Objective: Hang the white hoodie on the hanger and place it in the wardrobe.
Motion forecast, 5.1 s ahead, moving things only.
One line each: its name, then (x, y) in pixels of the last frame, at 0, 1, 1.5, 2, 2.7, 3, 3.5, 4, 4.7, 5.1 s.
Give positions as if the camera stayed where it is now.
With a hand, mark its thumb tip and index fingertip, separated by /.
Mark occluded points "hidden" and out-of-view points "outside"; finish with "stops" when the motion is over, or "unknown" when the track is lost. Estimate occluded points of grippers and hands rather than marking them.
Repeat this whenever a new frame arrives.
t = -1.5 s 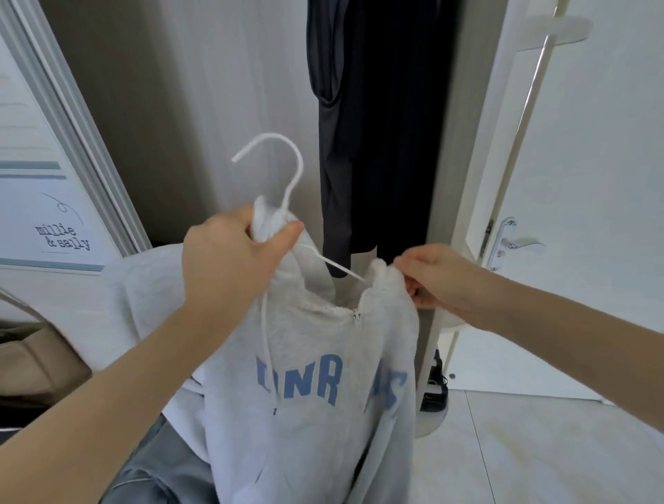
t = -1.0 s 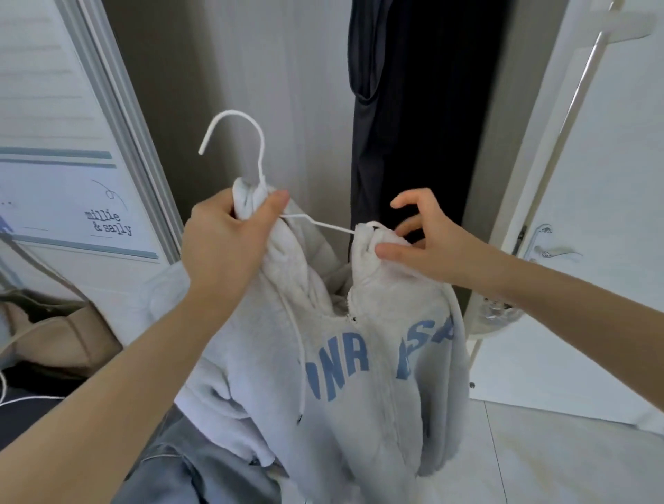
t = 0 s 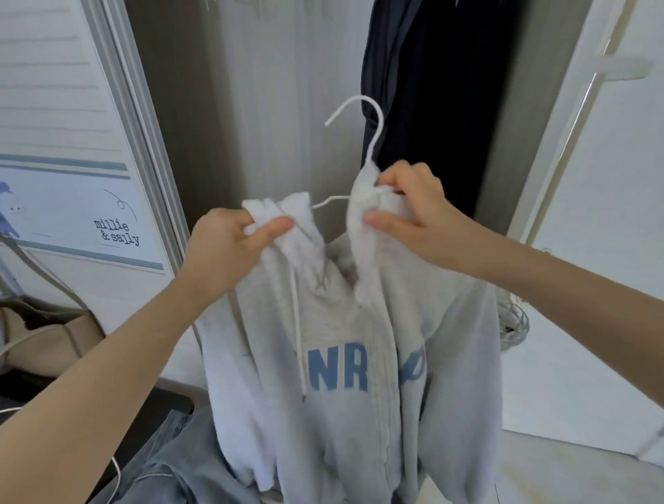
white hoodie with blue letters: (353, 364) (283, 303) (312, 166) (324, 156) (347, 69) (352, 38) (350, 75) (337, 141) (319, 226) (319, 226)
white wire hanger: (365, 187) (258, 143) outside outside outside outside outside outside hidden hidden
left hand: (287, 219)/(255, 251) (152, 167)/(152, 204) (247, 105)/(235, 89) (343, 55)/(335, 20) (344, 55)/outside (335, 38)/outside (338, 82)/(340, 59) (316, 161)/(317, 135) (57, 476)/(68, 457) unknown
right hand: (365, 216)/(379, 195) (372, 206)/(378, 214) (358, 7)/(361, 41) outside outside outside outside (329, 59)/outside (183, 356)/(174, 315) outside

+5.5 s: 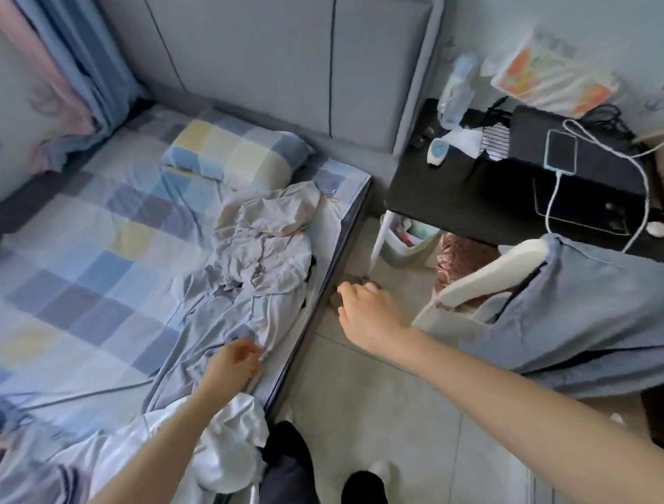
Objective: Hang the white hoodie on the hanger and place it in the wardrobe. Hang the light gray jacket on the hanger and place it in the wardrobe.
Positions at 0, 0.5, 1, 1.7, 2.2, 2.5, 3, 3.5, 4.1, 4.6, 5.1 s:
light gray zip jacket: (268, 239) (268, 239) (262, 243) (265, 254) (302, 281) (321, 302) (410, 325) (481, 319) (532, 353) (648, 460) outside
left hand: (252, 362)/(260, 361) (220, 297)/(222, 295) (246, 291)/(248, 295) (249, 235)/(249, 233) (295, 264)/(297, 270) (291, 272)/(297, 269) (352, 301)/(351, 296) (469, 262)/(451, 283) (505, 239)/(528, 238) outside outside
right hand: (342, 304)/(343, 292) (267, 275)/(274, 278) (279, 273)/(276, 274) (279, 279)/(274, 282) (352, 257)/(326, 262) (388, 268)/(380, 253) (538, 318)/(522, 301) (660, 266)/(630, 229) outside outside outside

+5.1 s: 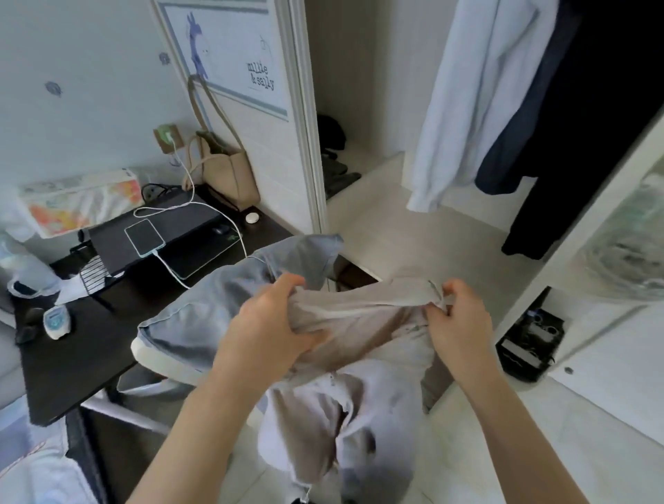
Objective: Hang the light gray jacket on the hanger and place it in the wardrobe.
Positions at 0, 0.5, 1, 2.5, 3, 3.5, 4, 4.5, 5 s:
light gray zip jacket: (353, 385) (389, 259) (359, 108) outside outside (337, 66) (333, 105) (343, 99) (365, 51)
left hand: (319, 326)/(308, 283) (332, 193)/(345, 193) (323, 50)/(342, 64) outside outside outside outside outside outside
right hand: (428, 296)/(433, 295) (442, 187)/(447, 186) (430, 29)/(426, 21) outside outside outside outside outside outside

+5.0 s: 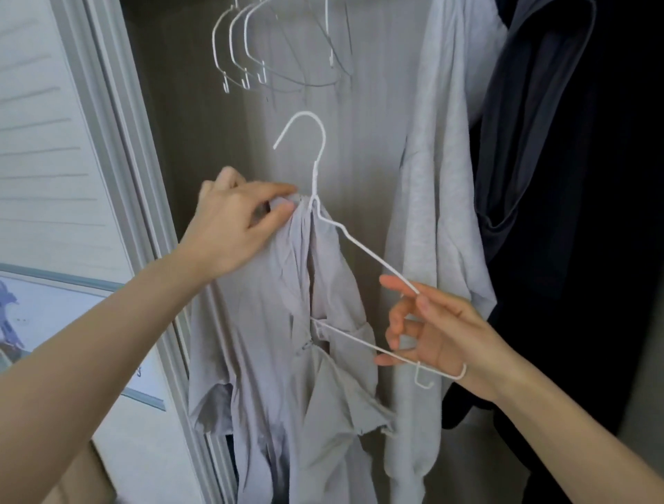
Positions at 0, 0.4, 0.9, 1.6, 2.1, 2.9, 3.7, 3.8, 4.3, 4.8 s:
light gray zip jacket: (290, 364) (303, 374) (294, 390) (342, 417) (316, 410) (289, 357) (423, 203) (430, 190) (374, 170) (351, 165)
white wire hanger: (332, 244) (326, 240) (282, 247) (340, 270) (296, 237) (296, 168) outside outside outside outside
left hand: (292, 202)/(292, 197) (325, 199)/(319, 222) (274, 214)/(270, 235) (344, 240)/(345, 245) (298, 221)/(278, 254) (232, 184)/(232, 210) (304, 161)/(302, 129) (318, 154)/(317, 124) (390, 102)/outside (324, 135)/(339, 90)
right hand: (411, 303)/(377, 283) (400, 284)/(342, 294) (383, 425)/(409, 422) (385, 271)/(368, 259) (376, 241)/(393, 260) (386, 216)/(404, 242) outside outside outside outside

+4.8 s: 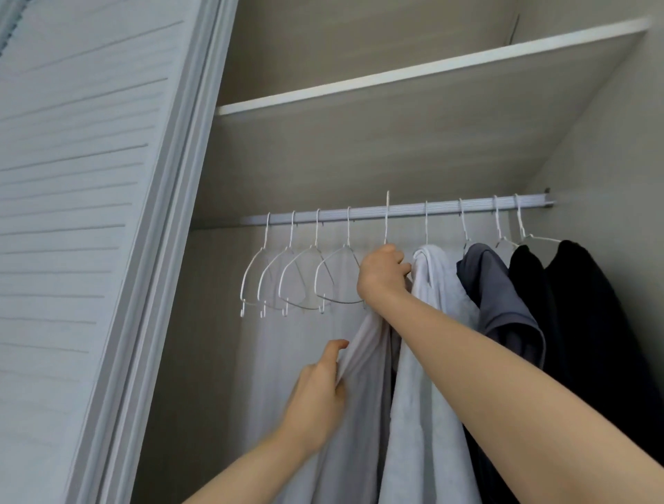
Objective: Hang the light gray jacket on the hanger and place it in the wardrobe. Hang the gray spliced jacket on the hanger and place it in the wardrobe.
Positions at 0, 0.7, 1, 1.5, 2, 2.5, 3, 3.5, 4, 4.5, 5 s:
light gray zip jacket: (358, 416) (369, 419) (361, 435) outside outside stops
white wire hanger: (386, 239) (389, 245) (381, 252) (381, 252) hidden hidden hidden hidden hidden hidden hidden
left hand: (331, 378)/(348, 338) (331, 385)/(343, 357) (325, 409)/(334, 379) outside/(302, 493) unknown
right hand: (373, 269)/(385, 257) (380, 270)/(386, 259) (359, 296)/(377, 260) (332, 420)/(347, 361) outside unknown

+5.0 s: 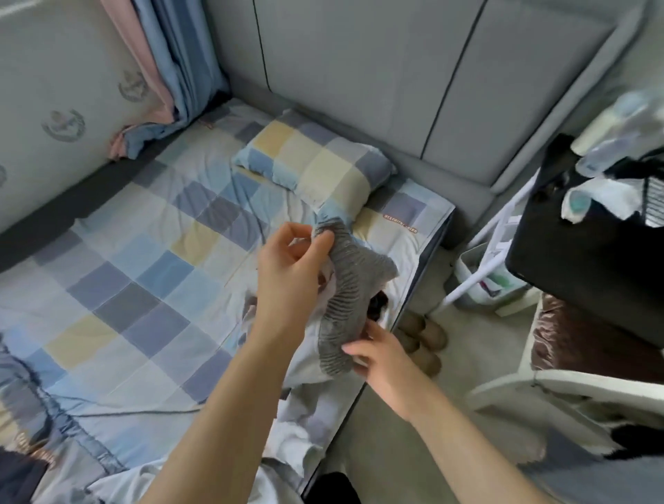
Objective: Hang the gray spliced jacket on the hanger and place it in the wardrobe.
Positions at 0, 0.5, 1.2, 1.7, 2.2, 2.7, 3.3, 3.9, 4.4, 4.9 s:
gray spliced jacket with ribbed trim: (332, 312) (417, 319) (593, 342) outside outside outside hidden hidden hidden hidden
left hand: (325, 231)/(322, 240) (428, 197)/(424, 205) (476, 289)/(499, 302) outside outside unknown
right hand: (340, 346)/(333, 321) (536, 288)/(518, 304) outside outside unknown

